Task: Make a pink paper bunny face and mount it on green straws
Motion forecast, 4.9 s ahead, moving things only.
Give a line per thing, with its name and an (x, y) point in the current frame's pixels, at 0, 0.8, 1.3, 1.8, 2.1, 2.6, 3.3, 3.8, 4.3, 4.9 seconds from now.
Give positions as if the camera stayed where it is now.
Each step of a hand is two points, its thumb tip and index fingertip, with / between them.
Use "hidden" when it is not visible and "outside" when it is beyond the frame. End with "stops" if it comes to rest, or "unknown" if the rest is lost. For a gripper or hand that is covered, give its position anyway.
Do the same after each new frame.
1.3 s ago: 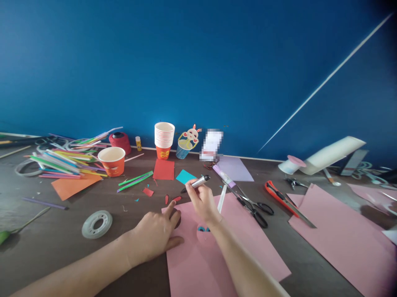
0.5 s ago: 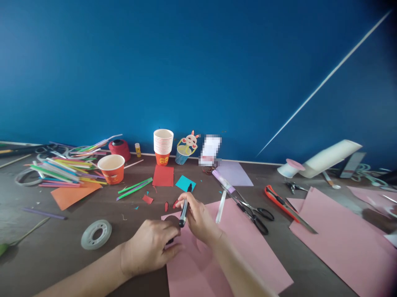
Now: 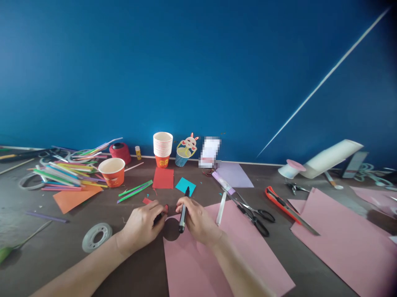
black marker with silver barrel: (184, 213) (203, 199) (202, 193) (197, 193) (195, 193) stops
left hand: (164, 215)/(166, 216) (164, 212)/(170, 210) (167, 211)/(179, 208) unknown
right hand: (186, 214)/(178, 208) (195, 196)/(191, 190) (196, 193)/(192, 193) (191, 193)/(187, 196) stops

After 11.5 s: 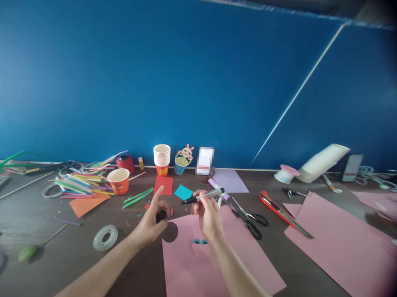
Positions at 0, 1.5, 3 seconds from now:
black marker with silver barrel: (205, 196) (186, 276) (233, 204)
black marker cap: (161, 216) (164, 296) hidden
left hand: (166, 218)/(164, 186) (150, 279)/(154, 233) (166, 288)/(173, 290)
right hand: (201, 192)/(194, 195) (180, 269)/(172, 274) (232, 210)/(233, 204)

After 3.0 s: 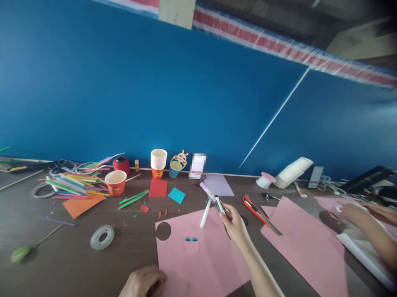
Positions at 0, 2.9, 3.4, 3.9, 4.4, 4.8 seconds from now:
black marker with silver barrel: (221, 207) (192, 198) stops
white marker: (205, 214) (210, 214) (211, 236) (204, 241) (183, 242) (232, 205)
pink paper sheet with round hole: (202, 256) (202, 256) (198, 255) (184, 258) (188, 252) (188, 252)
left hand: (162, 281)/(167, 282) (173, 292)/(179, 277) outside/(172, 275) (143, 292)/(156, 272) (175, 254)/(176, 260) (172, 242)/(167, 258)
right hand: (220, 212)/(222, 207) (209, 230)/(205, 219) (214, 245)/(212, 239) (211, 232)/(206, 239) (176, 239)/(174, 244) (226, 198)/(223, 214)

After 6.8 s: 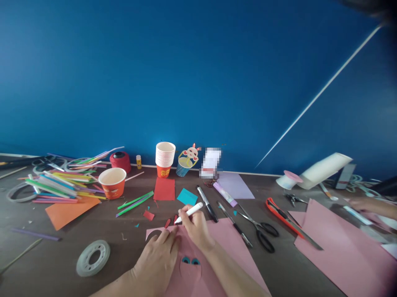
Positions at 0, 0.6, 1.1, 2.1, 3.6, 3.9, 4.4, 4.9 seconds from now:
white marker: (189, 213) (189, 212) (189, 219) (191, 214) (197, 208) (194, 209) (193, 210) (191, 211)
left hand: (173, 257)/(180, 238) (171, 256)/(180, 239) (171, 254)/(180, 242) (172, 250)/(180, 237) (170, 236)/(179, 225) stops
right hand: (181, 210)/(181, 219) (181, 209)/(181, 217) (182, 214)/(176, 208) (185, 210)/(179, 206) (190, 204)/(190, 212) (188, 206)/(187, 214) (186, 208)/(184, 215) (184, 209)/(183, 215)

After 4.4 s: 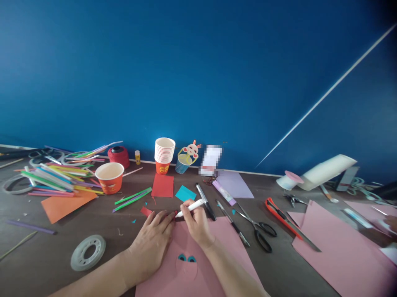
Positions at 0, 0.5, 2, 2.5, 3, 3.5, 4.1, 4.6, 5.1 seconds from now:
right hand: (184, 205)/(182, 213) (182, 207)/(181, 213) (181, 209)/(175, 203) (182, 208)/(176, 202) (182, 208)/(176, 202) (185, 204)/(180, 206) (183, 204)/(180, 210) stops

